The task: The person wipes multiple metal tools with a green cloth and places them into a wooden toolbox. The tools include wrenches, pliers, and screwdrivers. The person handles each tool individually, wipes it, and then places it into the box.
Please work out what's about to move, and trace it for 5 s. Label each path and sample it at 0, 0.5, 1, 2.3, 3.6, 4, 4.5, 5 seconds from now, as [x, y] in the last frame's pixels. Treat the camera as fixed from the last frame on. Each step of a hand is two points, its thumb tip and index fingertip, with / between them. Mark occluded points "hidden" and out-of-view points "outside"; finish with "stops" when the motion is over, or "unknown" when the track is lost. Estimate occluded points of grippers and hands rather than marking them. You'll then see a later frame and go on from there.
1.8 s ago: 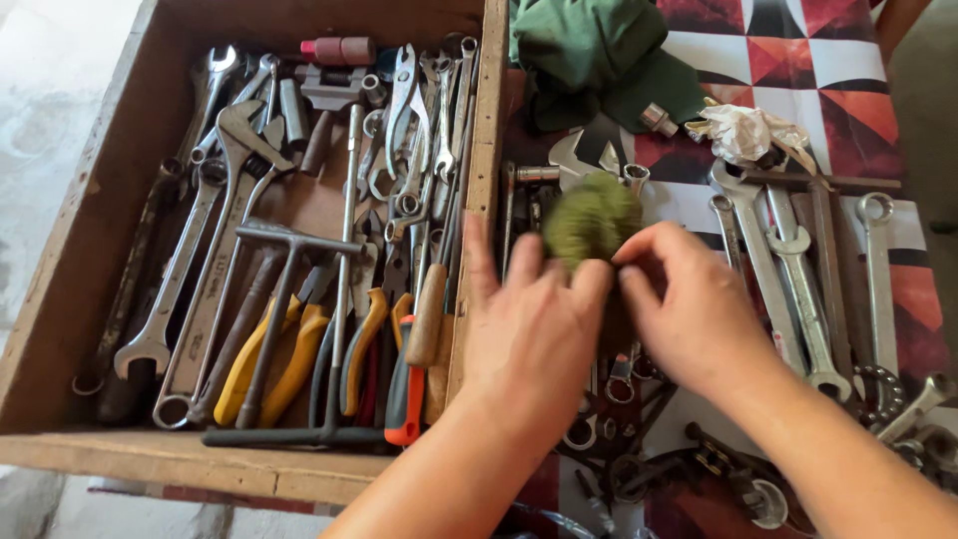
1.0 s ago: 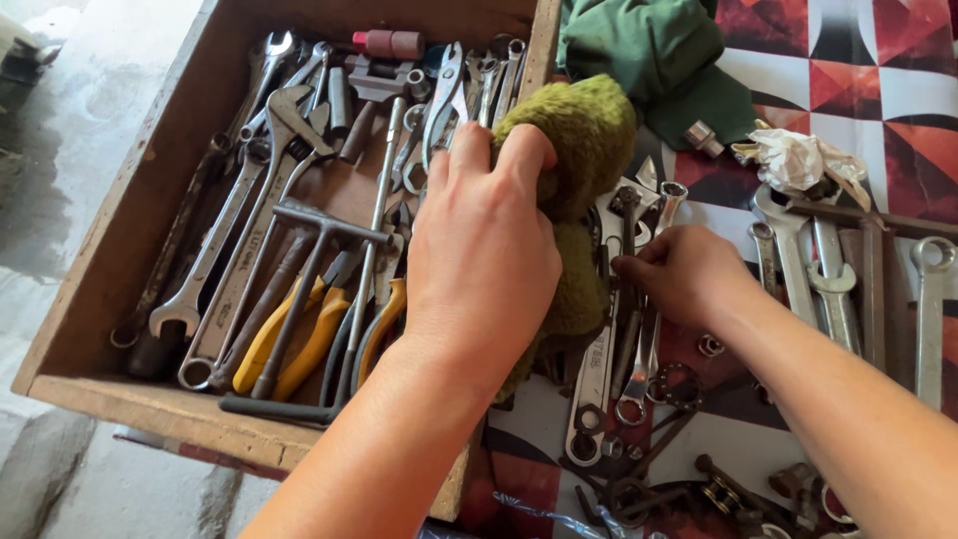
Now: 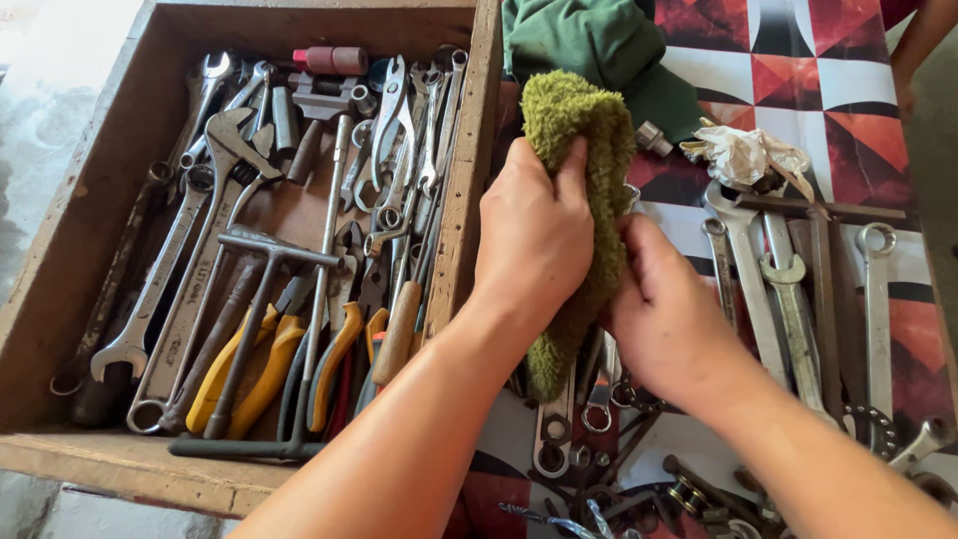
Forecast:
fuzzy olive green cloth: [587, 202] [581, 222] [614, 243] [597, 295] [593, 267] stops
small combination wrench: [618, 228] [618, 223] hidden [658, 225] [332, 180] [370, 121] [394, 103] [405, 105]
left hand: [576, 151]/[554, 170] [578, 154]/[581, 155] [601, 169]/[592, 184] [588, 286]/[534, 207] [352, 214]/[356, 208] [386, 155]/[384, 139] [401, 134]/[396, 113] [418, 135]/[406, 115]
right hand: [624, 274]/[610, 233] [614, 237]/[595, 243] [634, 226]/[610, 226] [691, 172]/[664, 151] [374, 231]/[378, 216] [367, 204]/[368, 183] [380, 197]/[373, 174] [375, 195]/[369, 175]

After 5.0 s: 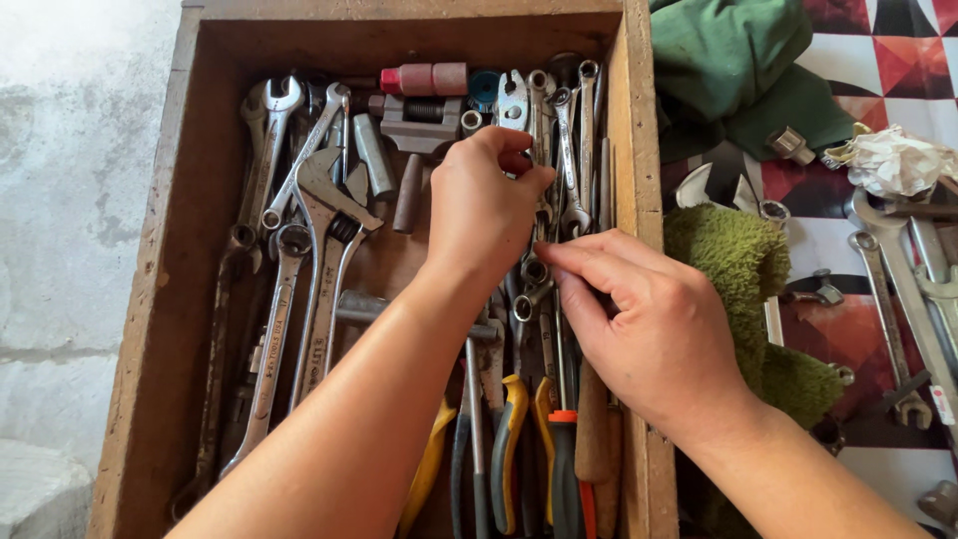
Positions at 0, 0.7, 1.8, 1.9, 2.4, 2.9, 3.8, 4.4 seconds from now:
fuzzy olive green cloth: [741, 307] [741, 307] [735, 432] [760, 427] [764, 401] [757, 337] [748, 327] [763, 328]
small combination wrench: [537, 135] [541, 135] [573, 165] stops
long double-ended ring wrench: [772, 314] [772, 314] [772, 314] [772, 314] [761, 298] [864, 350] [901, 405] [843, 416]
left hand: [547, 168]/[522, 140] [537, 182]/[536, 166] [760, 390]/[760, 305] [794, 389]/[771, 296] [807, 360]/[728, 277] [743, 260]/[774, 229] [761, 222]/[723, 225] [808, 210]/[782, 252]
right hand: [561, 273]/[548, 247] [587, 280]/[572, 251] [807, 333]/[762, 318] [790, 311]/[764, 298] [755, 328]/[768, 320] [832, 334]/[797, 316] [833, 353]/[805, 330] [817, 341]/[770, 332]

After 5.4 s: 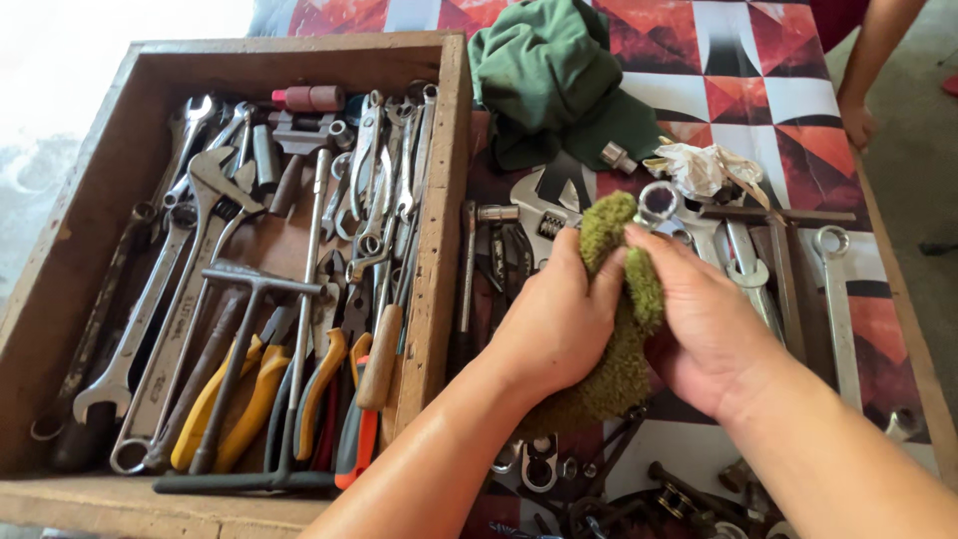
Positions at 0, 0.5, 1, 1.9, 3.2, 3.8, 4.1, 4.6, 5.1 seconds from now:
fuzzy olive green cloth: [617, 329] [605, 353] [573, 371] [534, 368] [554, 361] [541, 422] [551, 338] stops
long double-ended ring wrench: [647, 247] [653, 254] [650, 254] [632, 269] [623, 265] [627, 259] [531, 205] [303, 233] [206, 252]
left hand: [619, 258]/[592, 253] [636, 288]/[605, 289] [614, 322]/[570, 302] [620, 309]/[566, 254] [561, 248]/[496, 214] [555, 266]/[552, 256] [498, 223]/[484, 222] [341, 292]/[313, 246] [252, 268]/[253, 266]
right hand: [641, 237]/[616, 232] [661, 228]/[629, 235] [656, 249]/[628, 257] [664, 238]/[642, 237] [631, 251]/[629, 219] [628, 224]/[590, 245] [552, 193]/[517, 206] [358, 231]/[338, 243] [277, 268]/[268, 255]

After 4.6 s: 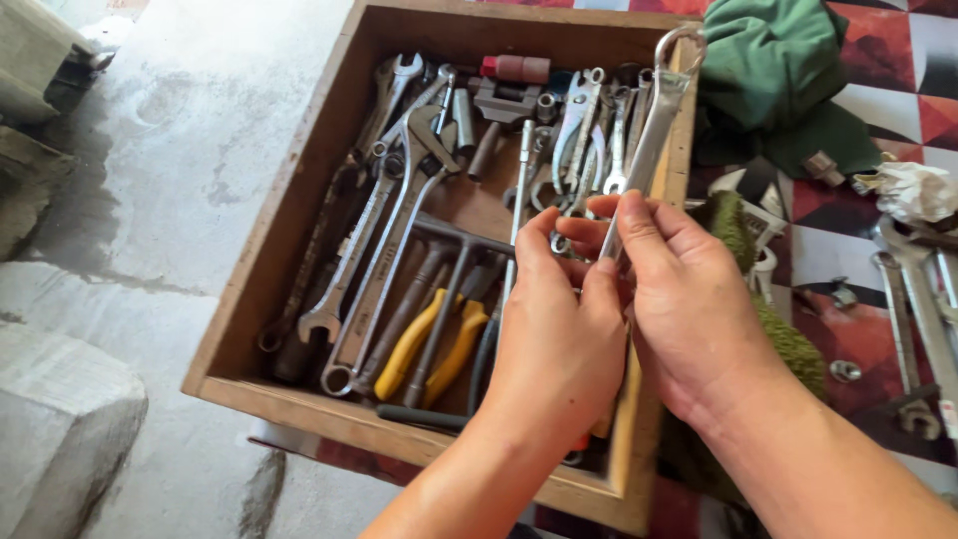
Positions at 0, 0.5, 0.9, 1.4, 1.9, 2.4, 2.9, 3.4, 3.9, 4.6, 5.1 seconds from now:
fuzzy olive green cloth: [756, 322] [756, 322] [756, 322] [756, 322] [756, 322] [756, 322] [756, 322] [756, 322] [737, 339] [746, 338] [756, 336]
long double-ended ring wrench: [632, 195] [479, 206] [373, 204] [360, 249] [338, 259] [326, 229] [301, 269] stops
medium combination wrench: [760, 311] [760, 311] [760, 311] [760, 311] [760, 311] [760, 311] [760, 311] [760, 311] [760, 311] [777, 314] [823, 279]
left hand: [606, 259]/[554, 213] [482, 227]/[471, 225] [376, 225]/[367, 215] [359, 274]/[350, 264] [326, 301]/[323, 276] [370, 282]/[363, 262] [545, 261]/[538, 229] [704, 373]/[727, 335] [704, 380]/[742, 315] [763, 324]/[717, 264] [749, 266]/[695, 251]
right hand: [635, 202]/[593, 213] [502, 230]/[481, 217] [478, 242]/[471, 239] [403, 265]/[405, 256] [381, 285]/[387, 274] [380, 281]/[377, 263] [572, 256]/[562, 252] [761, 323]/[760, 314] [735, 324]/[748, 312] [727, 314]/[748, 310] [760, 278]/[745, 284]

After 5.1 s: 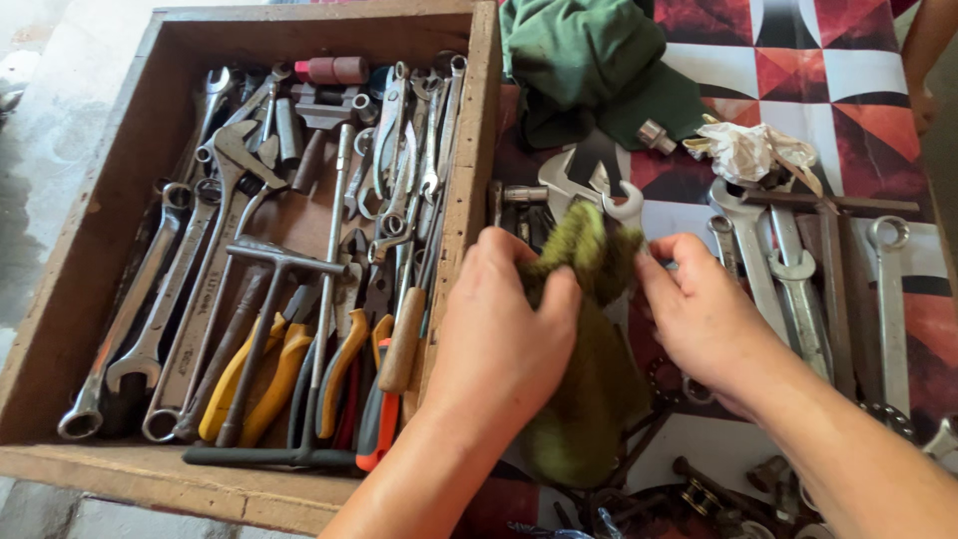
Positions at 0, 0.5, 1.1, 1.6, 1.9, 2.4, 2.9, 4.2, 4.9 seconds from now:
fuzzy olive green cloth: [591, 337] [585, 266] [585, 290] [590, 309] [587, 311] [629, 312] [630, 341] [605, 343] [611, 363]
medium combination wrench: [647, 269] [635, 258] [612, 251] [616, 255] [623, 244] [634, 223] [643, 238] [659, 248] [661, 269]
left hand: [568, 264]/[522, 251] [538, 180]/[581, 178] [568, 176]/[554, 205] [582, 215]/[546, 206] [560, 195]/[550, 210] [604, 240]/[623, 218] [617, 253]/[594, 274] [600, 301]/[559, 317] [600, 292]/[568, 279]
right hand: [636, 261]/[629, 267] [629, 253]/[615, 258] [615, 278]/[595, 266] [611, 294]/[602, 266] [618, 310]/[604, 284] [644, 245]/[619, 237] [663, 222]/[641, 228] [698, 221]/[669, 216] [676, 230]/[644, 237]

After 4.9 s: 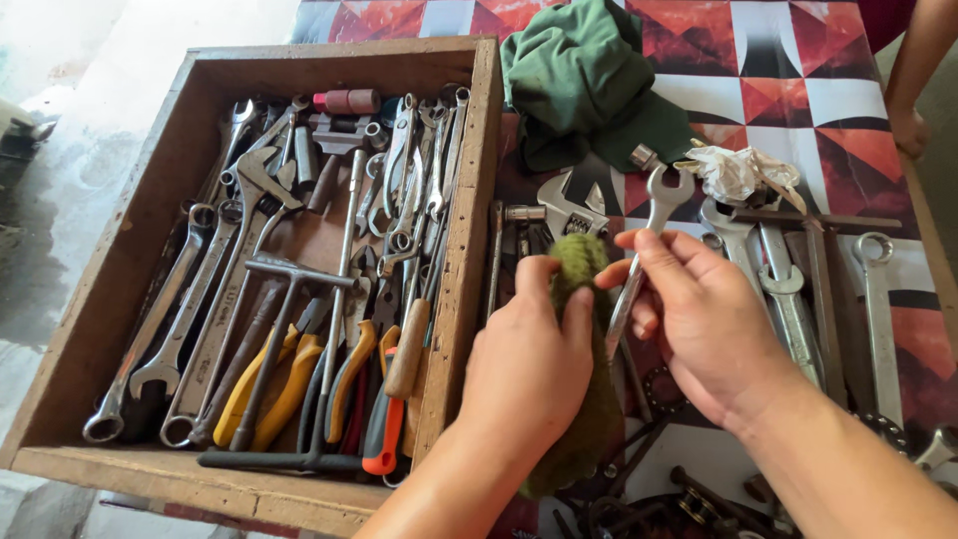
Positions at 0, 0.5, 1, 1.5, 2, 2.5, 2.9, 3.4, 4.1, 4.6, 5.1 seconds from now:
fuzzy olive green cloth: [591, 367] [538, 366] [538, 366] [538, 366] [538, 366] [538, 366] [538, 366] [538, 366] [552, 375] [535, 362] [554, 342]
medium combination wrench: [633, 277] [609, 268] [424, 261] [227, 310] [201, 311] [211, 304] [191, 328] [167, 358] stops
left hand: [579, 301]/[551, 290] [583, 303]/[555, 281] [418, 308]/[424, 321] [223, 331]/[225, 318] [211, 352]/[198, 329] [216, 359]/[208, 337] [209, 324]/[204, 316] [463, 358]/[466, 314] [531, 400]/[529, 327] [520, 390]/[487, 322] [549, 382]/[517, 315]
right hand: [648, 242]/[620, 250] [621, 213]/[593, 224] [422, 242]/[414, 256] [233, 336]/[252, 318] [220, 345]/[252, 326] [209, 361]/[227, 330] [222, 332]/[228, 311] [496, 297]/[489, 290] [592, 289]/[570, 315] [560, 278]/[597, 281] [568, 276]/[575, 296]

